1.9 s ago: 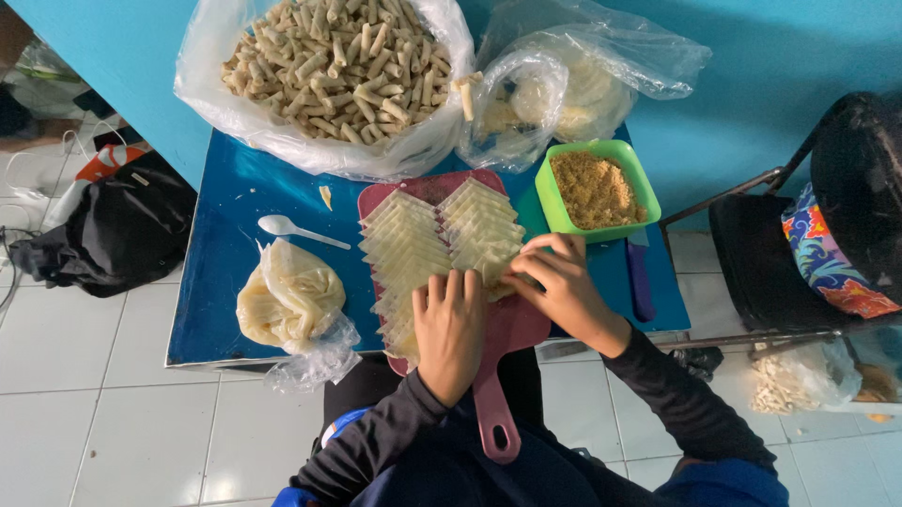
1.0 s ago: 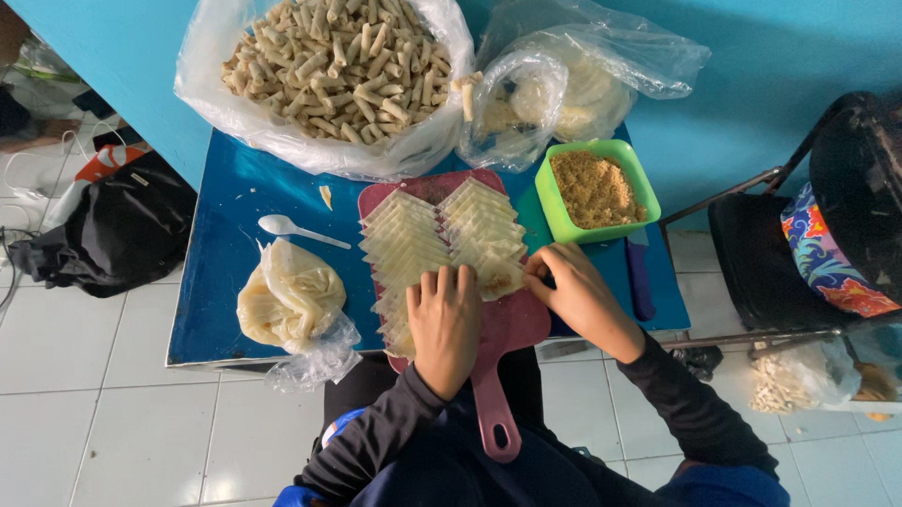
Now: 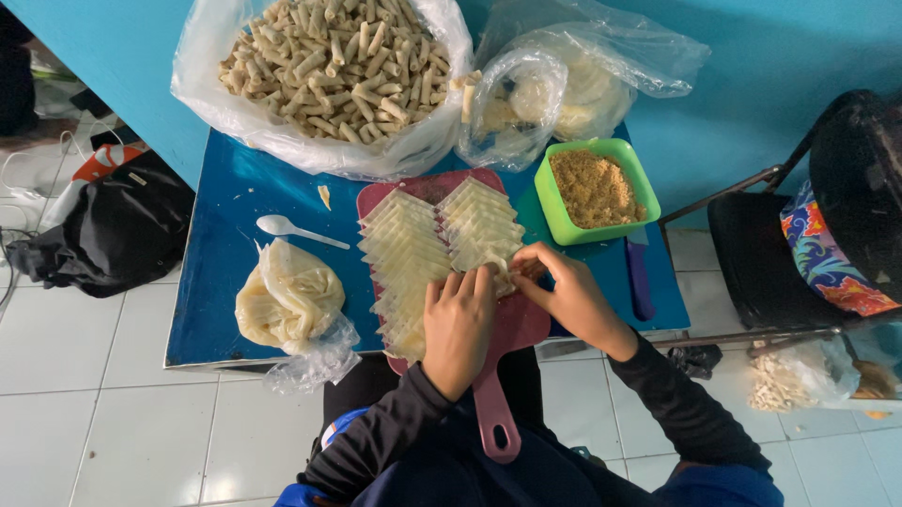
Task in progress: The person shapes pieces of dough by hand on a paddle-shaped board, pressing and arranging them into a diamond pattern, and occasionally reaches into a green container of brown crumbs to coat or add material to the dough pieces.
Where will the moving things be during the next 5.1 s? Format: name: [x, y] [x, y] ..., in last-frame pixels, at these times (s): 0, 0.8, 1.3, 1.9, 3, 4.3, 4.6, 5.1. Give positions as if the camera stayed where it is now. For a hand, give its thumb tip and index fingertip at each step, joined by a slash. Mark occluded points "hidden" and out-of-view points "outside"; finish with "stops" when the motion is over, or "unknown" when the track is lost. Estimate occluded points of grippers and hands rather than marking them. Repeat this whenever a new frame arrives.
pale dough wrapper: [499, 279] [495, 287] [496, 287] [499, 280] [498, 271] [493, 241] [497, 232] hidden
left hand: [487, 298]/[492, 269] [479, 299]/[485, 278] [484, 294]/[484, 281] [491, 276]/[483, 273] [483, 283]/[488, 258] [482, 308]/[485, 282] stops
right hand: [513, 280]/[514, 264] [517, 296]/[510, 282] [514, 296]/[507, 282] [507, 277]/[501, 265] [512, 271]/[503, 254] [499, 241]/[500, 228] [509, 240]/[510, 226] [544, 156]/[552, 132]

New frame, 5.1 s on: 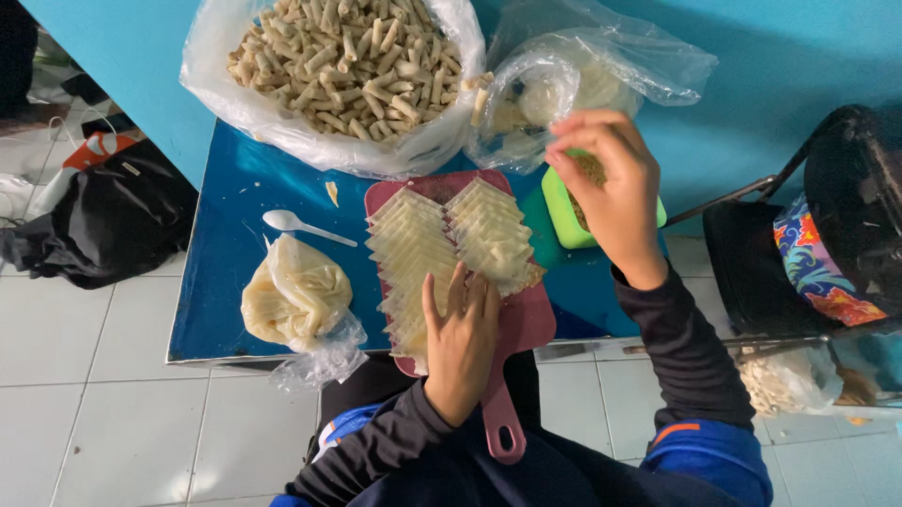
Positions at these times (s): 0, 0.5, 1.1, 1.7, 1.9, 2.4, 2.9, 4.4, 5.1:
left hand: [490, 310]/[487, 281] [488, 322]/[499, 286] [486, 323]/[496, 297] [478, 296]/[458, 269] [495, 297]/[462, 269] [499, 293]/[464, 265] [487, 292]/[484, 267] [495, 311]/[503, 278] [491, 314]/[502, 285]
right hand: [553, 160]/[563, 136] [579, 218]/[579, 205] [595, 192]/[600, 188] [501, 287]/[497, 272] [502, 287]/[495, 272] [506, 283]/[505, 271] [534, 276]/[541, 265] [515, 292]/[518, 269] [519, 292]/[509, 276]

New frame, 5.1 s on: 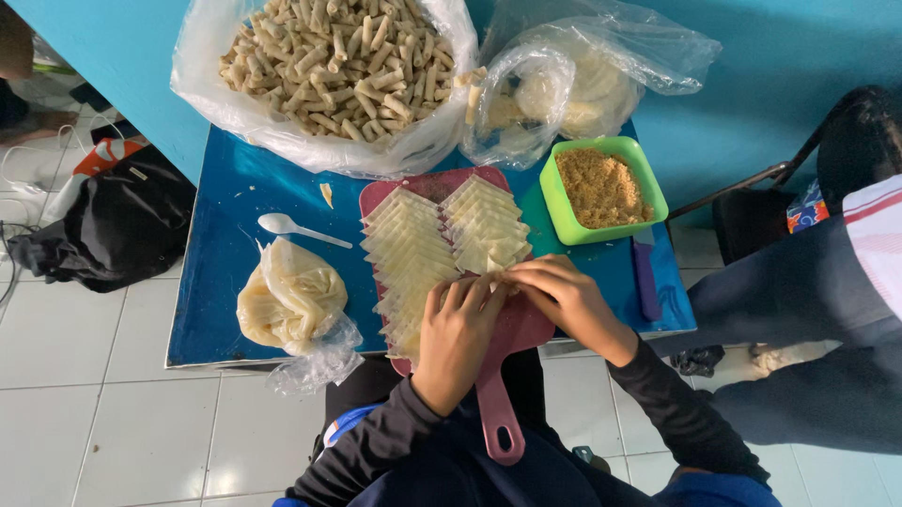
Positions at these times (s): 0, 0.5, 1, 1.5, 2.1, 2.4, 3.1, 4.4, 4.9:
pale dough wrapper: [498, 270] [500, 271] [500, 273] [502, 272] [502, 268] [503, 265] [501, 265] [511, 223] [504, 255]
left hand: [492, 312]/[503, 283] [492, 296]/[495, 281] [489, 286]/[490, 262] [486, 286]/[488, 273] [482, 291]/[490, 271] [484, 284]/[491, 266] [477, 282]/[484, 257] [484, 292]/[486, 263] [509, 290]/[495, 256]
right hand: [521, 289]/[510, 273] [521, 290]/[508, 272] [514, 281]/[507, 271] [514, 281]/[512, 266] [515, 281]/[508, 262] [515, 274]/[510, 260] [511, 269]/[509, 257] [521, 233]/[516, 221] [516, 268]/[521, 247]

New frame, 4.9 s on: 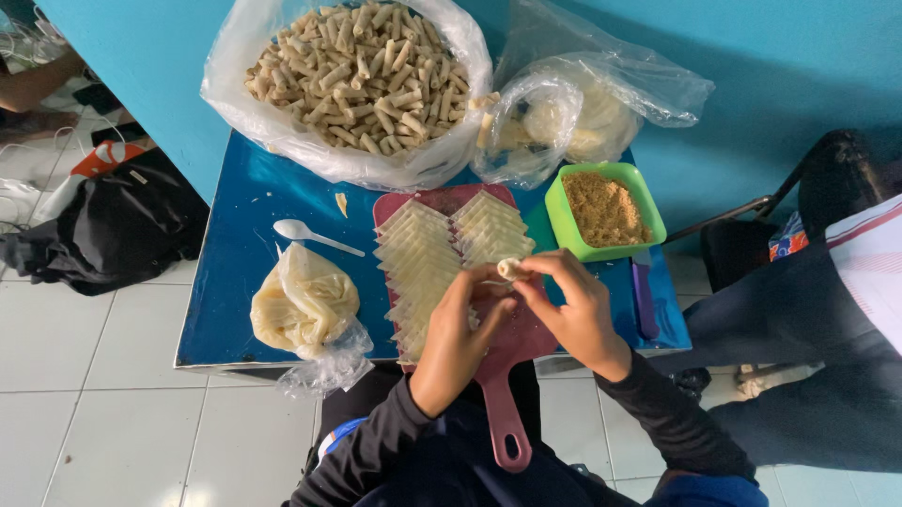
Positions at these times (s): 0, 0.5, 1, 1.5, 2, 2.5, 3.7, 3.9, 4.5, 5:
pale dough wrapper: [510, 269] [492, 283] [493, 300] [493, 349] [485, 331] [459, 120] hidden hidden hidden hidden
left hand: [511, 305]/[499, 271] [489, 299]/[491, 277] [493, 312]/[502, 294] [501, 364]/[497, 342] [485, 363]/[491, 297] [451, 294]/[450, 258] [470, 305]/[476, 281] [481, 313]/[495, 282] [449, 297]/[455, 269] [469, 285]/[454, 266]
right hand: [519, 283]/[524, 264] [507, 298]/[512, 279] [513, 313]/[505, 301] [513, 344]/[498, 339] [508, 339]/[499, 317] [520, 170]/[523, 142] [581, 232]/[582, 226] [581, 228]/[583, 224] [576, 221]/[581, 216] [486, 279]/[487, 268]

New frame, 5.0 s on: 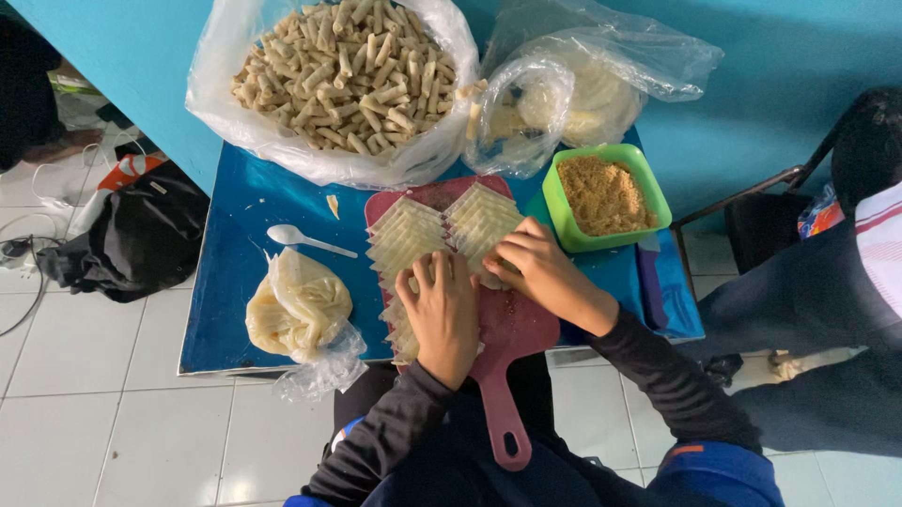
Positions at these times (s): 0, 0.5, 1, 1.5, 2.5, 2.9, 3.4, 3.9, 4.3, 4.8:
pale dough wrapper: [488, 268] [490, 267] [494, 268] [503, 268] [502, 266] [503, 267] [504, 268] [507, 276] [507, 279] [506, 270]
left hand: [473, 278]/[456, 260] [473, 278]/[459, 261] [465, 282]/[464, 259] [478, 274]/[476, 262] [487, 279]/[490, 246] [486, 285]/[490, 255] [494, 274]/[490, 256] [499, 275]/[494, 267] [483, 305]/[501, 274] [494, 270]/[491, 265]
right hand: [490, 271]/[490, 260] [502, 276]/[486, 264] [508, 264]/[515, 254] [525, 266]/[530, 254] [511, 267]/[513, 249] [519, 264]/[522, 249] [515, 270]/[516, 250] [519, 268]/[514, 256] [519, 276]/[509, 265] [512, 273]/[511, 262]

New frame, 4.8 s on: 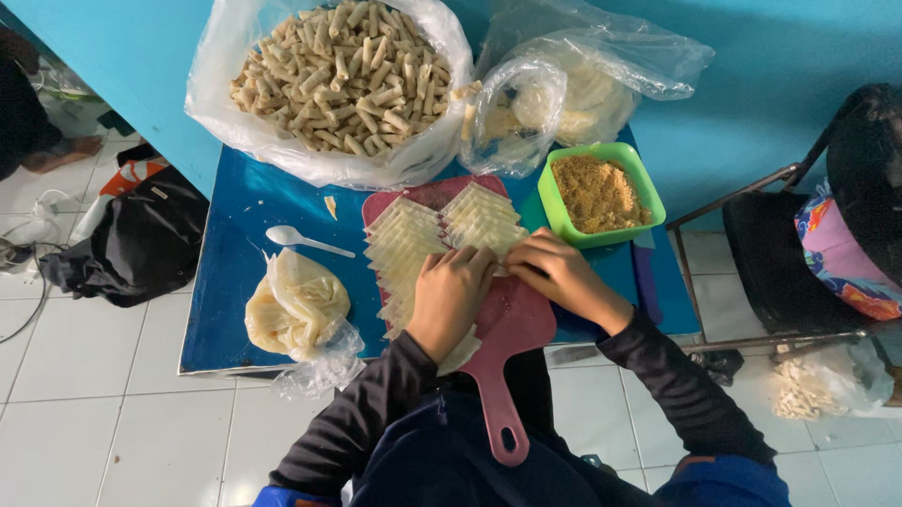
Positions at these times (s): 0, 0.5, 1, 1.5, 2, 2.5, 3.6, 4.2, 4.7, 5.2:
left hand: [492, 270]/[489, 265] [486, 271]/[492, 259] [484, 271]/[496, 249] [480, 273]/[494, 246] [485, 273]/[487, 261] [482, 275]/[489, 257] [480, 293]/[483, 261] [480, 296]/[487, 269] [460, 299]/[468, 270] [402, 352]/[396, 336]
right hand: [510, 273]/[509, 262] [515, 267]/[510, 259] [515, 266]/[511, 253] [517, 259]/[514, 248] [511, 271]/[510, 257] [514, 271]/[507, 255] [519, 239]/[523, 232] [604, 218]/[606, 205] [593, 205]/[594, 206] [563, 216]/[567, 208]

